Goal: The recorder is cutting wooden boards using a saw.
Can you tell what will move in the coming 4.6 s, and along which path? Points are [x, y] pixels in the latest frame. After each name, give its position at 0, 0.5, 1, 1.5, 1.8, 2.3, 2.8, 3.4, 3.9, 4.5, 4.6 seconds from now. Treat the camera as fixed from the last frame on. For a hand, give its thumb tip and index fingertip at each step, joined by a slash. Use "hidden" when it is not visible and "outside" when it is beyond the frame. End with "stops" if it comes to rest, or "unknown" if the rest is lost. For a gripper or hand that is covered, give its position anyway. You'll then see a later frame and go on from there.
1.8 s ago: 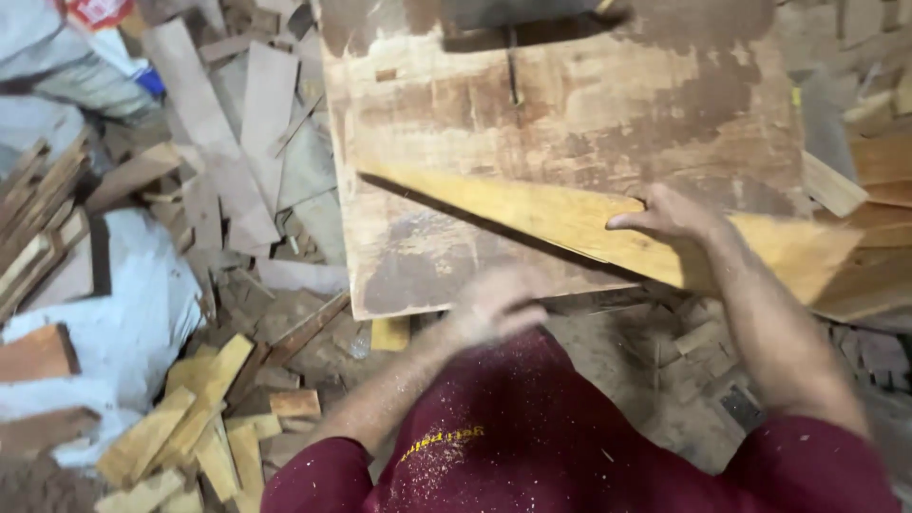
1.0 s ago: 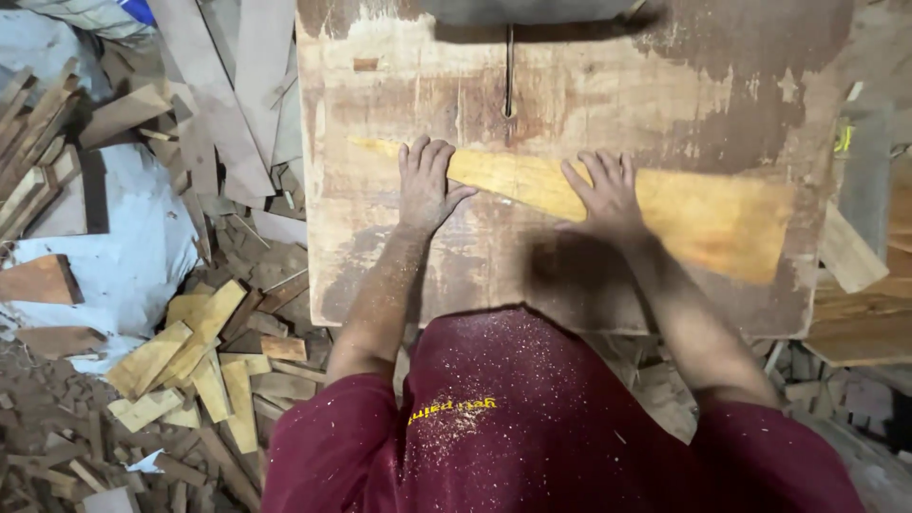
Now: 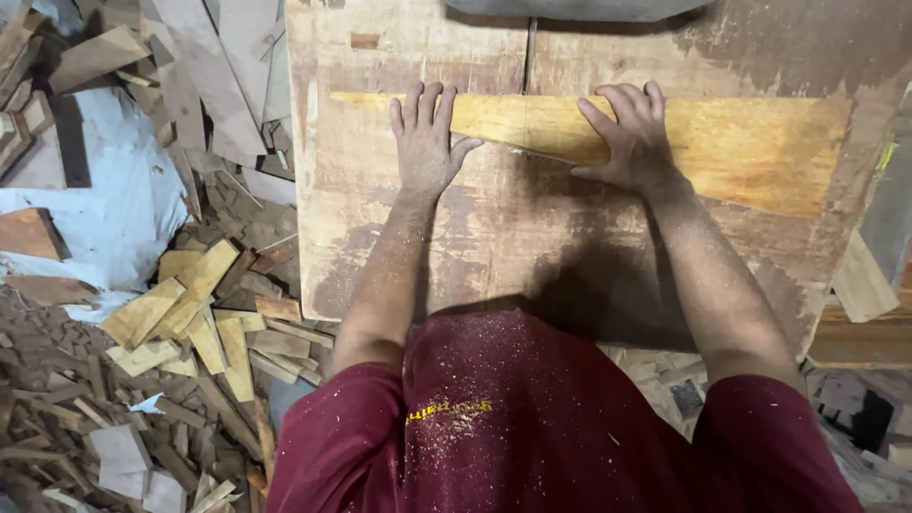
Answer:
tapered yellow board: [616, 137] [614, 122] [614, 100] [622, 90] [637, 79] [643, 278] [418, 387] outside [259, 456] hidden hidden
small pointed yellow wood offcut: hidden hidden hidden hidden [432, 59] [379, 267] [347, 384] outside [263, 457] hidden hidden
left hand: [486, 140]/[449, 88] [487, 124]/[449, 72] [490, 107]/[450, 51] [491, 96]/[453, 40] [493, 88]/[453, 30] [411, 282]/[381, 250] [361, 394]/[351, 358] outside [277, 469]/[285, 445] [377, 493]/[377, 476] [418, 510]/[419, 496]
right hand: [573, 178]/[582, 104] [568, 165]/[585, 89] [572, 146]/[589, 69] [579, 138]/[589, 58] [582, 131]/[593, 47] [549, 294]/[548, 241] [391, 392]/[359, 357] outside [311, 458]/[290, 441] [274, 395]/[277, 388] [303, 457]/[309, 449]

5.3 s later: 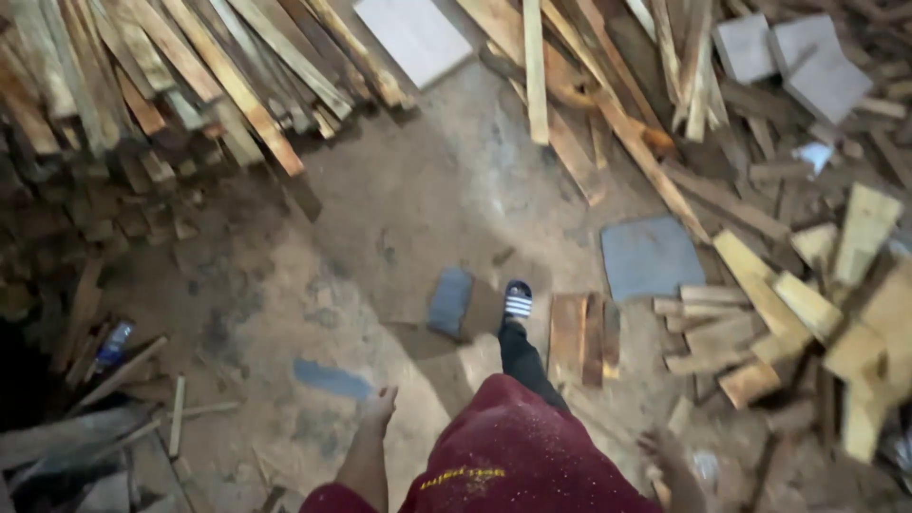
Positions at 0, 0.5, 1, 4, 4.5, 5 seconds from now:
long orange-yellow plank with a knot: [506, 31] [506, 31] [506, 31] outside outside [524, 23]
left hand: [401, 385]/[395, 385] [413, 271]/[411, 279] [441, 83]/[441, 91] [511, 1]/[513, 20] outside/[499, 3] outside/[471, 8]
right hand: [658, 422]/[643, 422] [574, 203]/[574, 203] [552, 164]/[559, 172] outside outside outside/[640, 11]

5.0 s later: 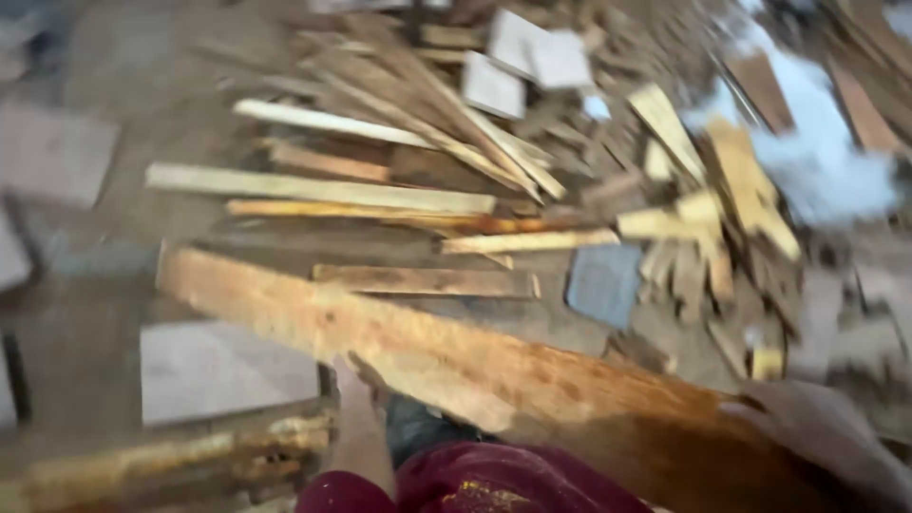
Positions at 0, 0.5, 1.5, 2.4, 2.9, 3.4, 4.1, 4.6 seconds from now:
long orange-yellow plank with a knot: [499, 382] outside outside outside outside outside outside outside
left hand: [333, 357]/[354, 361] [505, 395]/[517, 391] outside outside outside outside outside outside
right hand: [727, 410]/[750, 410] outside outside outside outside outside outside outside

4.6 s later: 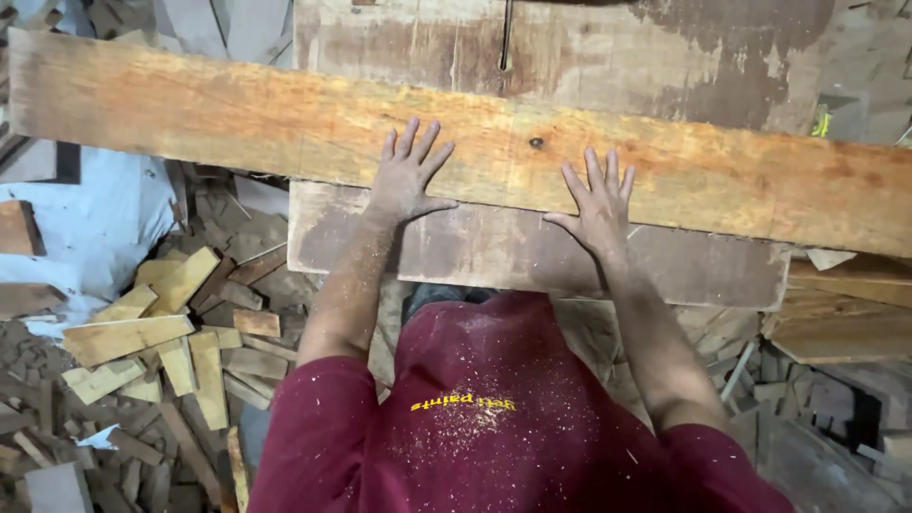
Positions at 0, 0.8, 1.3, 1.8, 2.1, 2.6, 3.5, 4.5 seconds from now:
long orange-yellow plank with a knot: [499, 150] [482, 110] [483, 104] [490, 92] [492, 72] [491, 44] [500, 21] [646, 40]
left hand: [454, 207]/[451, 142] [447, 175]/[438, 108] [449, 172]/[442, 101] [451, 162]/[442, 90] [450, 145]/[443, 72] [454, 115]/[446, 36] [454, 86]/[445, 6] outside
right hand: [546, 220]/[567, 163] [540, 182]/[556, 124] [539, 174]/[560, 118] [541, 165]/[560, 107] [539, 146]/[560, 89] [554, 120]/[568, 60] [549, 87]/[569, 28] [670, 24]/[686, 4]

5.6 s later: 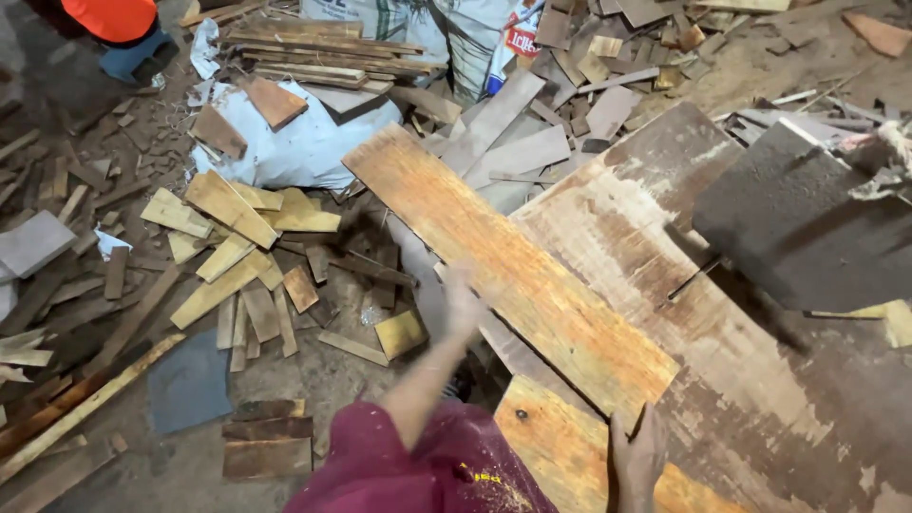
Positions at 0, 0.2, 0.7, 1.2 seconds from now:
long orange-yellow plank with a knot: [606, 470] [606, 470] outside outside
shorter orange-yellow plank section: [506, 271] [513, 270] [457, 232] hidden
left hand: [500, 286]/[473, 267] [436, 252]/[431, 255] [403, 212]/[415, 209] unknown
right hand: [616, 417]/[651, 404] [616, 415]/[652, 404] [600, 416]/[637, 401] outside

